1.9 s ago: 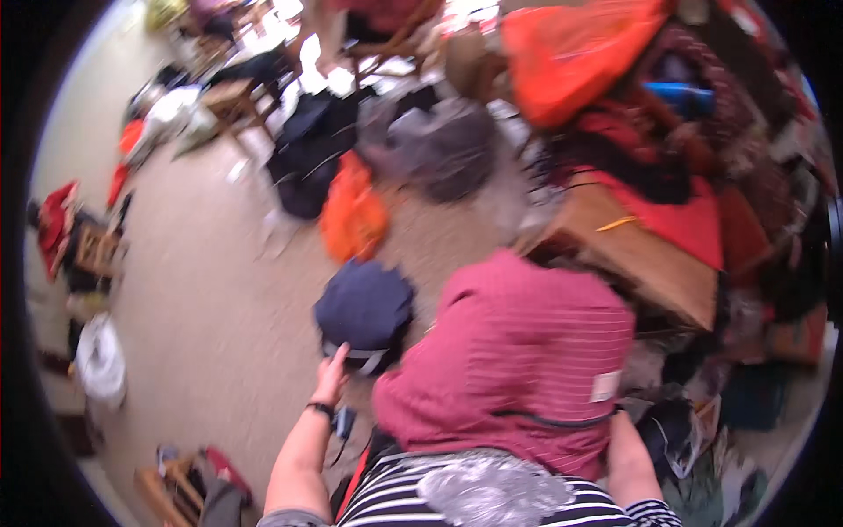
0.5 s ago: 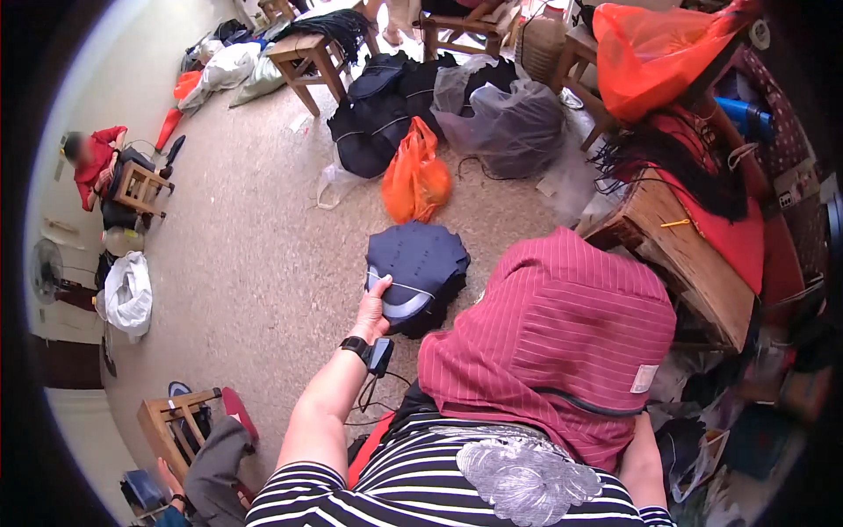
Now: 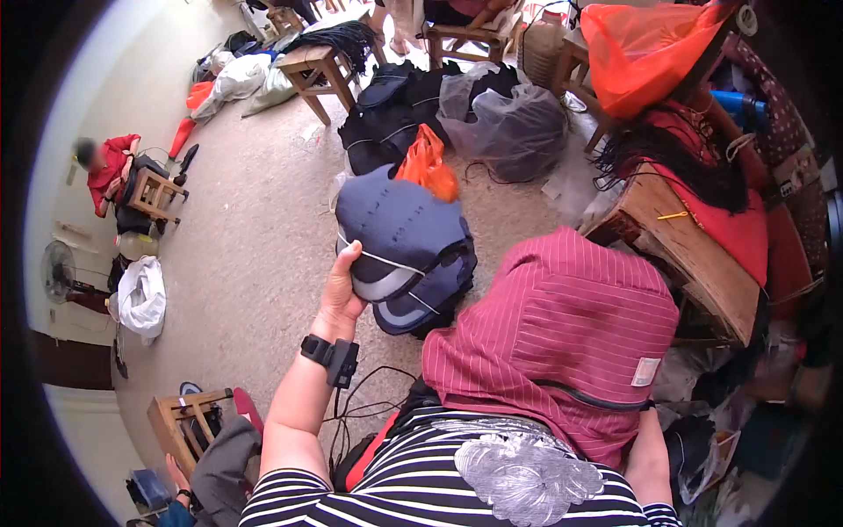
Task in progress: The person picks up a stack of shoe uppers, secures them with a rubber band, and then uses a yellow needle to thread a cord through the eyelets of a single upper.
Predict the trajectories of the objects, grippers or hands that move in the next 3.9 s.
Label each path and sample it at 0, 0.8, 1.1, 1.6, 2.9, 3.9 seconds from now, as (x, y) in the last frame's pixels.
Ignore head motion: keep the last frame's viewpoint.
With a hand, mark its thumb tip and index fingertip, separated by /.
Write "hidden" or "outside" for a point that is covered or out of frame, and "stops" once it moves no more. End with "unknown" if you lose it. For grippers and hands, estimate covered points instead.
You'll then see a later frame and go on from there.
stack of navy shoe uppers: (394, 232) (397, 248) (394, 236) (456, 230) (476, 229) (468, 234)
pale rubber band: (385, 261) (387, 277) (385, 272) (446, 308) (453, 300) (429, 316)
left hand: (359, 244)/(372, 228) (366, 256)/(382, 244) (350, 254)/(375, 233) (403, 281)/(410, 225) (399, 285)/(398, 275) (411, 302)/(402, 297)

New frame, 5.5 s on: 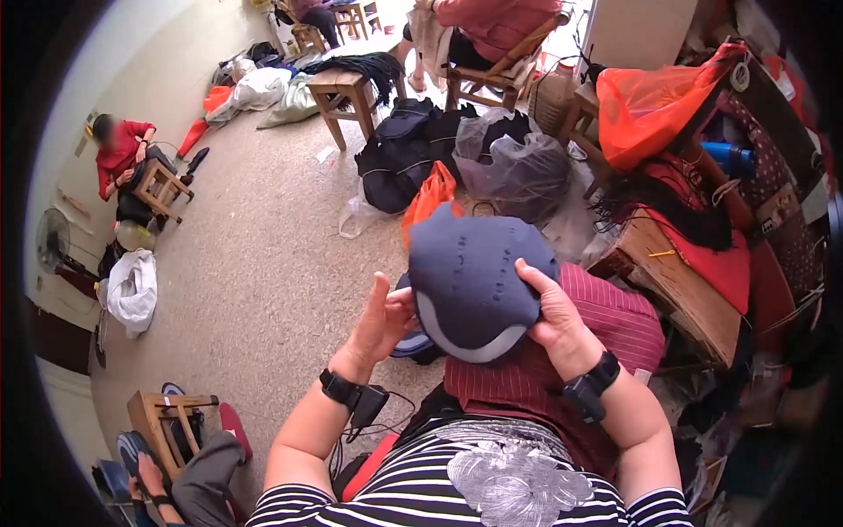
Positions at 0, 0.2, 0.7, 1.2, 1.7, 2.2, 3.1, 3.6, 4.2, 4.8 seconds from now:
stack of navy shoe uppers: (479, 283) (468, 289) (415, 274) (432, 304) (453, 302) stops
pale rubber band: (400, 295) hidden hidden hidden hidden hidden (646, 235) stops
single navy shoe upper: hidden hidden hidden hidden hidden hidden (435, 305) (435, 299) (560, 238) (646, 364)
yellow needle: (663, 253) (663, 253) (663, 253) (663, 253) (663, 253) (663, 253) (676, 249) (687, 292) (713, 375) (712, 364)
left hand: (379, 273)/(428, 289) (422, 274)/(440, 269) (386, 261)/(397, 259) (407, 309)/(389, 298) (537, 295)/(544, 285) (517, 289)/(523, 280) (408, 319)/(387, 302) (406, 307)/(403, 295) (518, 223)/(524, 193) (676, 354)/(678, 332)
right hand: (521, 261)/(507, 257) (503, 276)/(490, 273) (602, 275)/(588, 273) (696, 357)/(687, 353) (601, 344)/(605, 310) (636, 256)/(631, 257) (681, 259)/(684, 259) (692, 300)/(688, 289) (701, 371)/(696, 373) (703, 359)/(698, 362)

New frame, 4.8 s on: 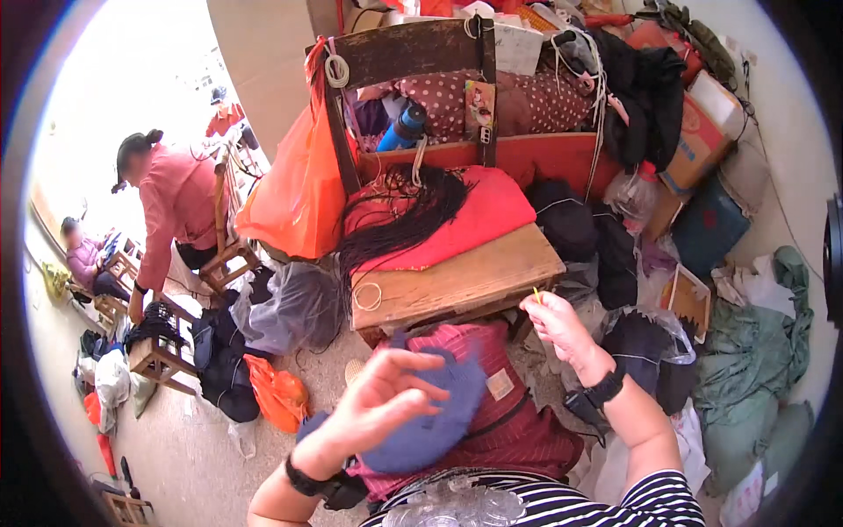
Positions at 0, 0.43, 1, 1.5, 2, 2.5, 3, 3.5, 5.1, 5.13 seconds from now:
yellow needle: (537, 296) (433, 237) (436, 251) (420, 249) (397, 241) (465, 182) (354, 269) (413, 218) (448, 351) (452, 344)
black cord: hidden hidden (393, 278) (379, 268) (368, 261) (425, 226) (454, 234) (409, 248) (438, 290) (437, 291)
left hand: (420, 398)/(423, 366) (464, 429)/(481, 383) (420, 357)/(424, 346) (411, 330)/(423, 314) (359, 312)/(354, 293) (347, 292)/(350, 286) (350, 283)/(341, 257) (330, 290)/(329, 285) (415, 369)/(421, 359) (415, 369)/(422, 360)
right hand: (525, 302)/(525, 307) (436, 243)/(432, 237) (450, 260)/(451, 254) (421, 261)/(419, 247) (392, 246)/(394, 237) (474, 185)/(475, 181) (356, 271)/(349, 259) (412, 226)/(414, 228) (448, 350)/(441, 348) (452, 346)/(446, 345)

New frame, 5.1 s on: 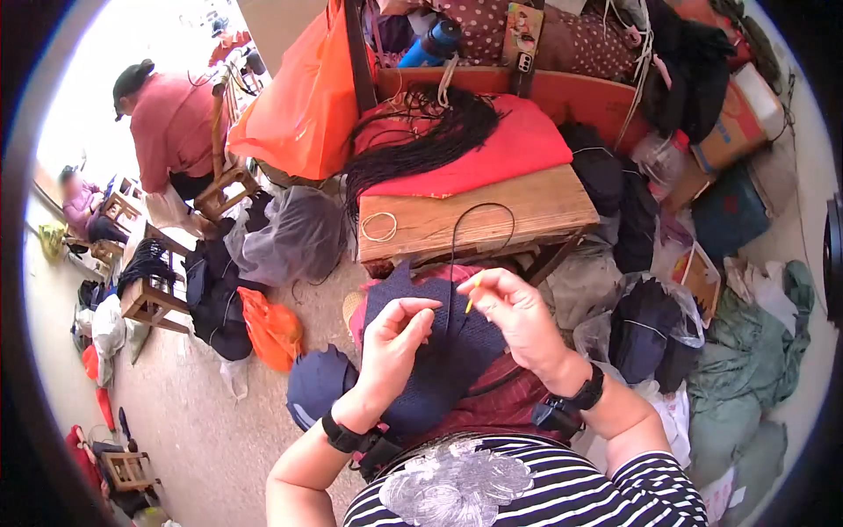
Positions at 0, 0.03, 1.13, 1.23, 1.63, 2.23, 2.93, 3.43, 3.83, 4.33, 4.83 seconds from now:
single navy shoe upper: (432, 349) (432, 349) (432, 349) (432, 349) (432, 349) (432, 349) (432, 349) (432, 349) (428, 357) (458, 368) (458, 368)
yellow needle: (472, 298) (478, 289) (445, 333) (446, 337) (446, 346) (458, 393) (422, 372) (510, 324) (702, 250) (504, 339) (499, 337)
black cord: (464, 224) (463, 225) (454, 252) (453, 254) (457, 269) (453, 291) (475, 256) (477, 242) (610, 421) hidden hidden
left hand: (429, 315)/(437, 303) (430, 315)/(438, 304) (427, 342)/(428, 335) (427, 345)/(428, 338) (435, 356)/(440, 343) (408, 365)/(415, 360) (427, 392)/(434, 385) (414, 391)/(403, 362) (390, 371)/(374, 335) (429, 406)/(425, 387) (472, 375)/(467, 332)
right hand: (471, 296)/(462, 293) (477, 292)/(468, 290) (465, 334)/(463, 331) (465, 339)/(464, 336) (463, 350)/(464, 349) (474, 393)/(471, 388) (450, 384)/(431, 368) (523, 342)/(514, 334) (694, 267)/(691, 256) (528, 340)/(522, 335) (519, 336)/(515, 333)

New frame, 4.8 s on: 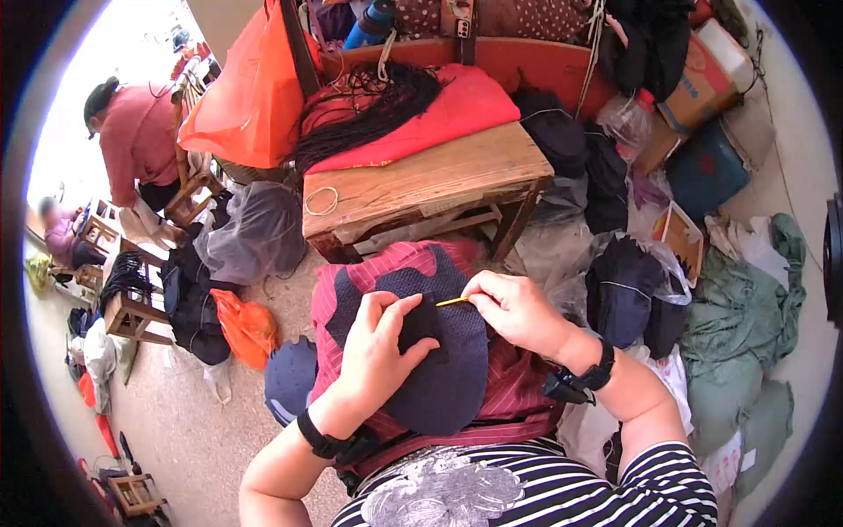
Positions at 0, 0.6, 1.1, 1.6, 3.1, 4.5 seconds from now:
yellow needle: (453, 302) (428, 300) (409, 305) (424, 303) (400, 346) (406, 314)
left hand: (430, 345)/(417, 298) (413, 343)/(401, 296) (395, 317)/(391, 308) (413, 313)/(399, 313) (399, 370)/(377, 376) (386, 368)/(380, 332)
right hand: (476, 298)/(471, 295) (435, 296)/(443, 295) (419, 299)/(427, 290) (439, 292)/(437, 284) (426, 341)/(396, 321) (423, 307)/(424, 304)

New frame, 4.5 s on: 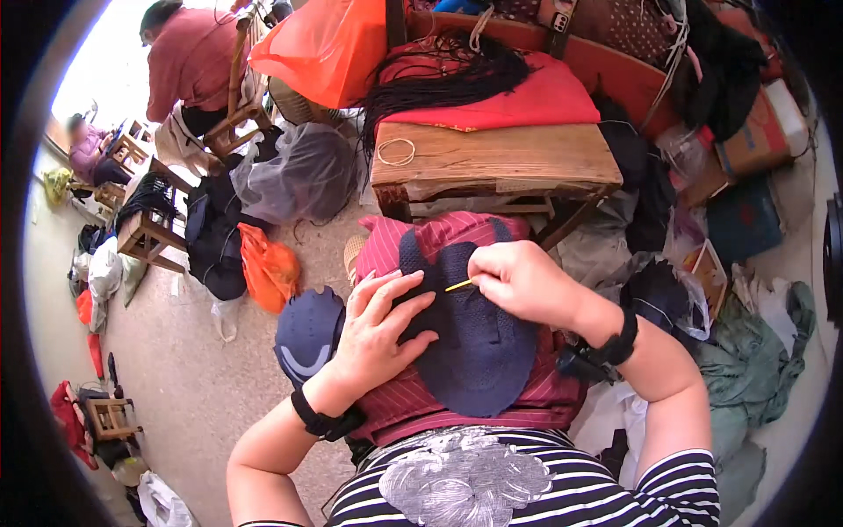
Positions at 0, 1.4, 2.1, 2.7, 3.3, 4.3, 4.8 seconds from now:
yellow needle: (461, 285) (424, 296) (453, 283) (412, 314) (431, 305) (403, 321) (303, 292)
black cord: (458, 323) (438, 320) (485, 279) (456, 303) (471, 288) (445, 296) (403, 296)
left hand: (426, 337)/(432, 299) (417, 336)/(405, 293) (439, 301)/(418, 296) (405, 333)/(381, 334) (429, 314)/(408, 311) (412, 327)/(393, 321) (309, 298)/(297, 308)
right hand: (480, 281)/(482, 279) (447, 291)/(442, 292) (481, 220)/(501, 223) (477, 226)/(498, 224) (468, 228)/(492, 224) (475, 220)/(494, 221) (483, 223)/(502, 224)

